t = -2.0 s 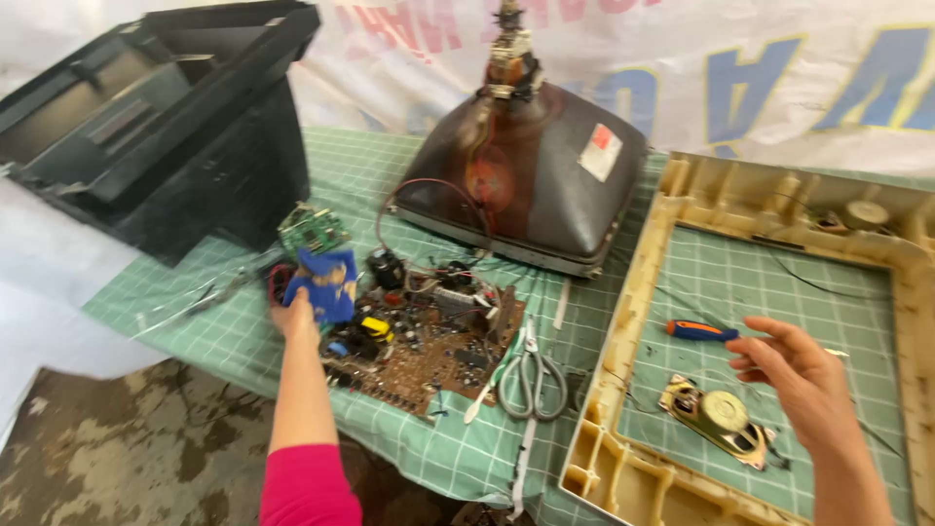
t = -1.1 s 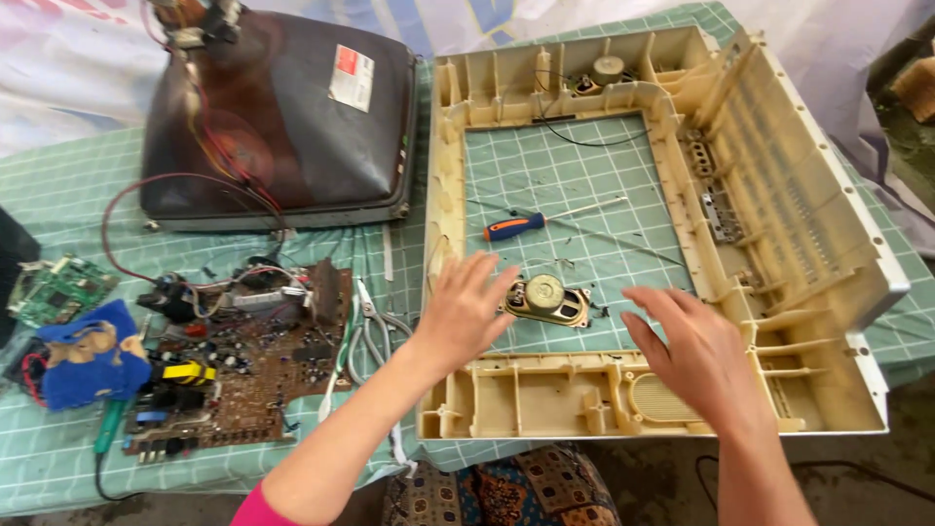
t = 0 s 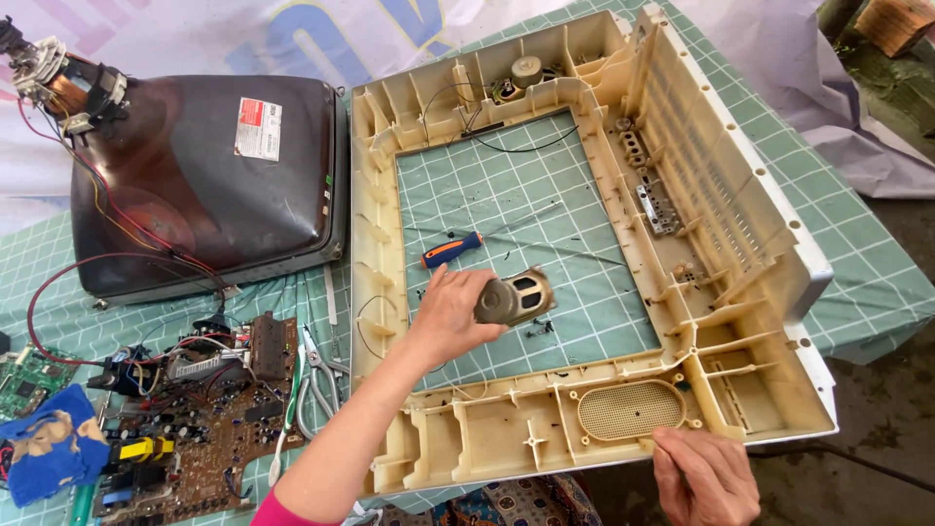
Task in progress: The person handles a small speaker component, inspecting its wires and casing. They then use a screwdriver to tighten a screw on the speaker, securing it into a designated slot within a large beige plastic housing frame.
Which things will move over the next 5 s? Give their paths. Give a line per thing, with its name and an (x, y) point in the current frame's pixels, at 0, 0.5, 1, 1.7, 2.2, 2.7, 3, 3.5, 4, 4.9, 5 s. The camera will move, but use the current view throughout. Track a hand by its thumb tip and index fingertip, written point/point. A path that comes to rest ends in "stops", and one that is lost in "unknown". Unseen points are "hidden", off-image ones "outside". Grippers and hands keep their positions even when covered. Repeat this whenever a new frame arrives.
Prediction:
small oval speaker with wires: (511, 298) (593, 357) (426, 270) (283, 208) (388, 263) (429, 302) (414, 317) (456, 286) (429, 302) (393, 293) (394, 294)
left hand: (503, 333)/(494, 283) (573, 386)/(573, 334) (430, 317)/(395, 258) (317, 253)/(235, 201) (369, 305)/(377, 243) (402, 311)/(426, 292) (403, 324)/(427, 319) (421, 313)/(429, 303) (396, 327)/(405, 292) (361, 319)/(381, 299) (362, 319)/(382, 299)
right hand: (662, 440)/(656, 432) (657, 468)/(652, 453) (649, 455)/(646, 447) (651, 424)/(646, 422) (651, 418)/(643, 421) (483, 394)/(473, 357) (439, 339)/(437, 322) (500, 277)/(495, 278) (474, 310)/(466, 296) (472, 269)/(478, 235) (507, 270)/(503, 240)

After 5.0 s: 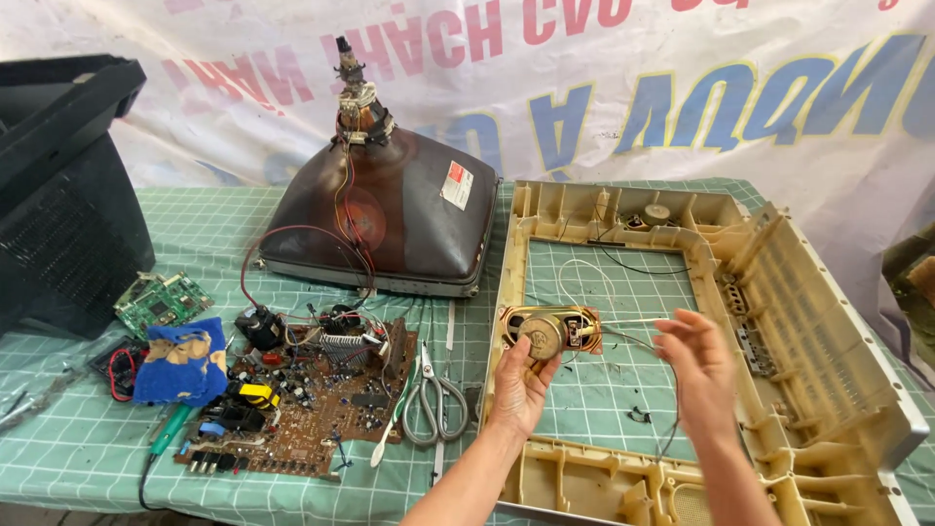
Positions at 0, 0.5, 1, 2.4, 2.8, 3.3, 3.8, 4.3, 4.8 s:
left hand: (527, 339)/(533, 333) (531, 341)/(537, 336) (527, 339)/(526, 340) (544, 347)/(527, 331) (533, 337)/(526, 329) (537, 342)/(525, 332) (532, 339)/(523, 331) (529, 337)/(522, 330) (522, 336)/(511, 333)
right hand: (667, 340)/(670, 316) (716, 285)/(719, 274) (597, 343)/(599, 322) (591, 339)/(592, 337) (587, 347)/(589, 338) (585, 365)/(588, 342) (588, 367)/(585, 340) (587, 363)/(585, 334) (609, 333)/(614, 333)

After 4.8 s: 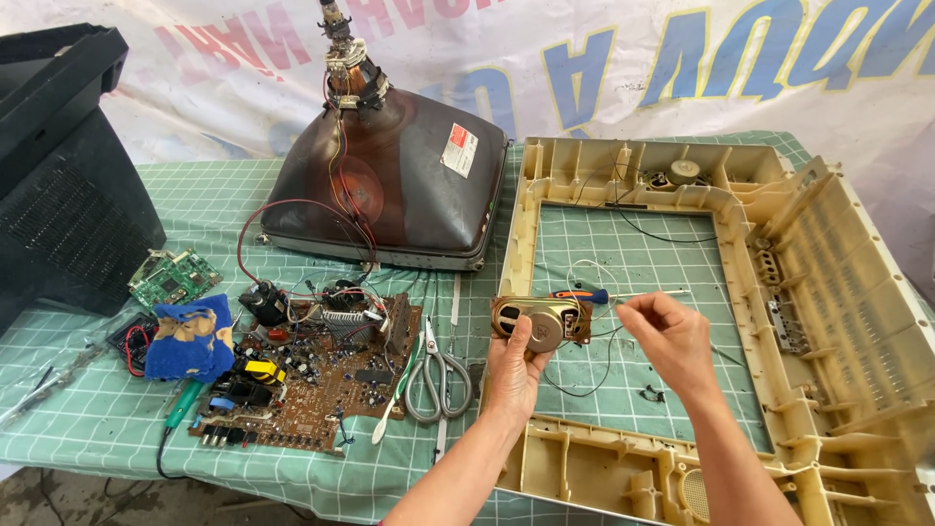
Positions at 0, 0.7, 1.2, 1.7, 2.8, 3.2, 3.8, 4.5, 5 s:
small oval speaker with wires: (542, 321) (545, 321) (542, 322) (542, 321) (540, 321) (542, 321) (550, 325) (581, 350) (580, 347)
left hand: (524, 315)/(514, 311) (538, 317)/(520, 307) (537, 317)/(518, 307) (537, 319)/(516, 306) (526, 318)/(515, 310) (527, 318)/(517, 311) (532, 318)/(523, 315) (589, 361)/(549, 320) (576, 344)/(552, 306)
right hand: (618, 312)/(623, 312) (586, 327)/(592, 330) (586, 326)/(589, 330) (584, 318)/(601, 316) (614, 307)/(614, 308) (610, 312)/(609, 310) (699, 309)/(686, 301) (598, 352)/(574, 334) (594, 320)/(589, 334)

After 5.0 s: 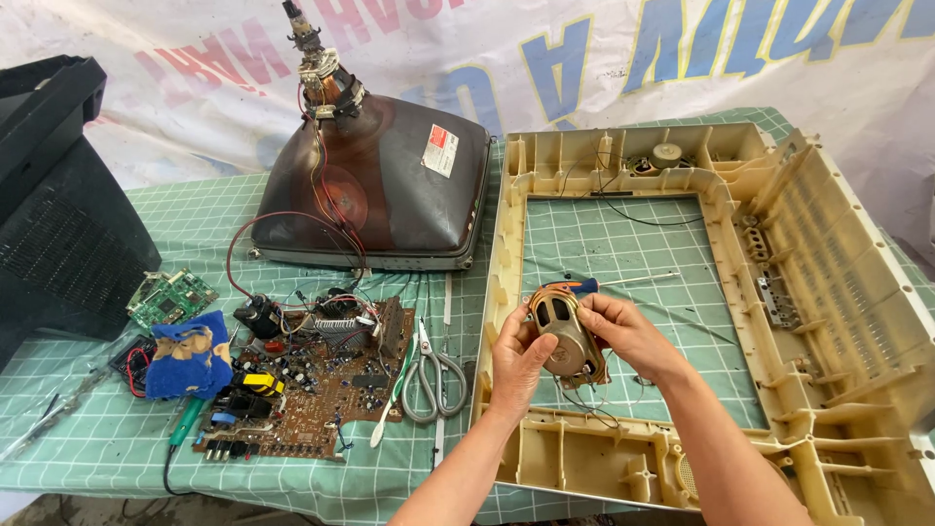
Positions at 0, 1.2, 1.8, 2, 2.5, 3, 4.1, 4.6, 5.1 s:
small oval speaker with wires: (565, 338) (587, 315) (563, 324) (540, 311) (526, 309) (525, 308) (568, 324) (566, 330) (558, 327)
left hand: (560, 334)/(536, 298) (587, 360)/(576, 326) (555, 333)/(551, 326) (533, 321)/(528, 316) (517, 318)/(518, 315) (516, 313)/(516, 311) (579, 353)/(556, 323) (580, 364)/(555, 335) (560, 355)/(545, 329)
right hand: (578, 310)/(574, 323) (614, 286)/(603, 294) (585, 300)/(573, 300) (564, 319)/(556, 303) (546, 358)/(544, 312) (547, 358)/(547, 314) (578, 304)/(578, 299) (580, 308)/(570, 305) (582, 304)/(562, 297)

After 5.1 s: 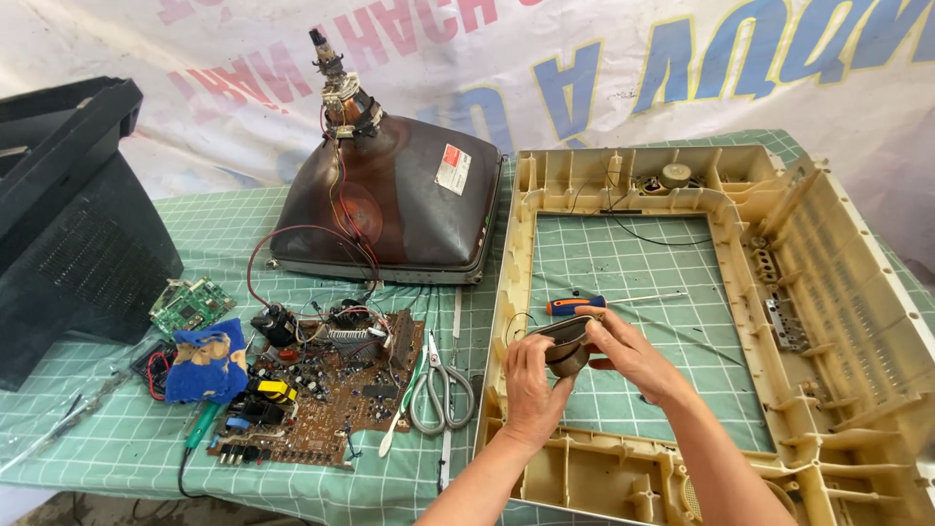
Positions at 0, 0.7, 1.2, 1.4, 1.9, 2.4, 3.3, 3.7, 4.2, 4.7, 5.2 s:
small oval speaker with wires: (565, 343) (581, 309) (579, 318) (580, 325) (586, 327) (587, 330) (599, 334) (593, 335) (583, 346) (593, 340) (591, 335)
left hand: (567, 370)/(553, 345) (549, 337)/(516, 304) (549, 326)/(546, 315) (553, 331)/(544, 313) (557, 335)/(548, 315) (560, 341)/(551, 327) (562, 347)/(567, 340) (564, 345)/(564, 344) (553, 327)/(556, 348) (544, 337)/(561, 346) (568, 353)/(564, 340)
right hand: (590, 321)/(570, 314) (619, 320)/(613, 289) (614, 325)/(612, 290) (604, 327)/(611, 298) (609, 327)/(605, 302) (617, 304)/(613, 304) (605, 309)/(622, 317) (607, 309)/(615, 312) (604, 314)/(602, 317) (618, 312)/(613, 303) (596, 347)/(617, 286)

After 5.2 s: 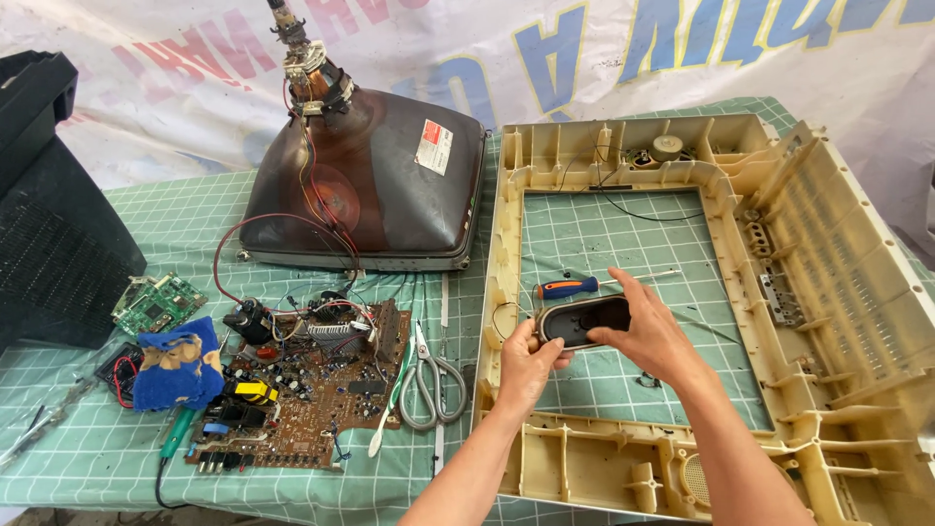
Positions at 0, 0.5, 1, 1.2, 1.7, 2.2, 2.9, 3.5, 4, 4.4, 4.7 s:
small oval speaker with wires: (584, 321) (583, 322) (583, 327) (585, 328) (582, 329) (580, 328) (561, 306) (552, 318) (571, 324) (624, 351) (688, 417)
left hand: (560, 341)/(556, 327) (547, 334)/(550, 324) (563, 344)/(554, 337) (564, 342)/(555, 336) (563, 342)/(554, 337) (545, 329)/(548, 329) (521, 305)/(539, 314) (526, 316)/(509, 304) (565, 336)/(534, 293) (583, 377)/(579, 310) (591, 374)/(575, 308)
right hand: (590, 335)/(610, 270) (606, 325)/(604, 269) (584, 327)/(608, 279) (584, 311)/(608, 282) (580, 319)/(607, 294) (611, 290)/(604, 288) (582, 319)/(572, 323) (571, 342)/(572, 306) (575, 351)/(585, 300) (636, 381)/(647, 322) (705, 450)/(708, 386)

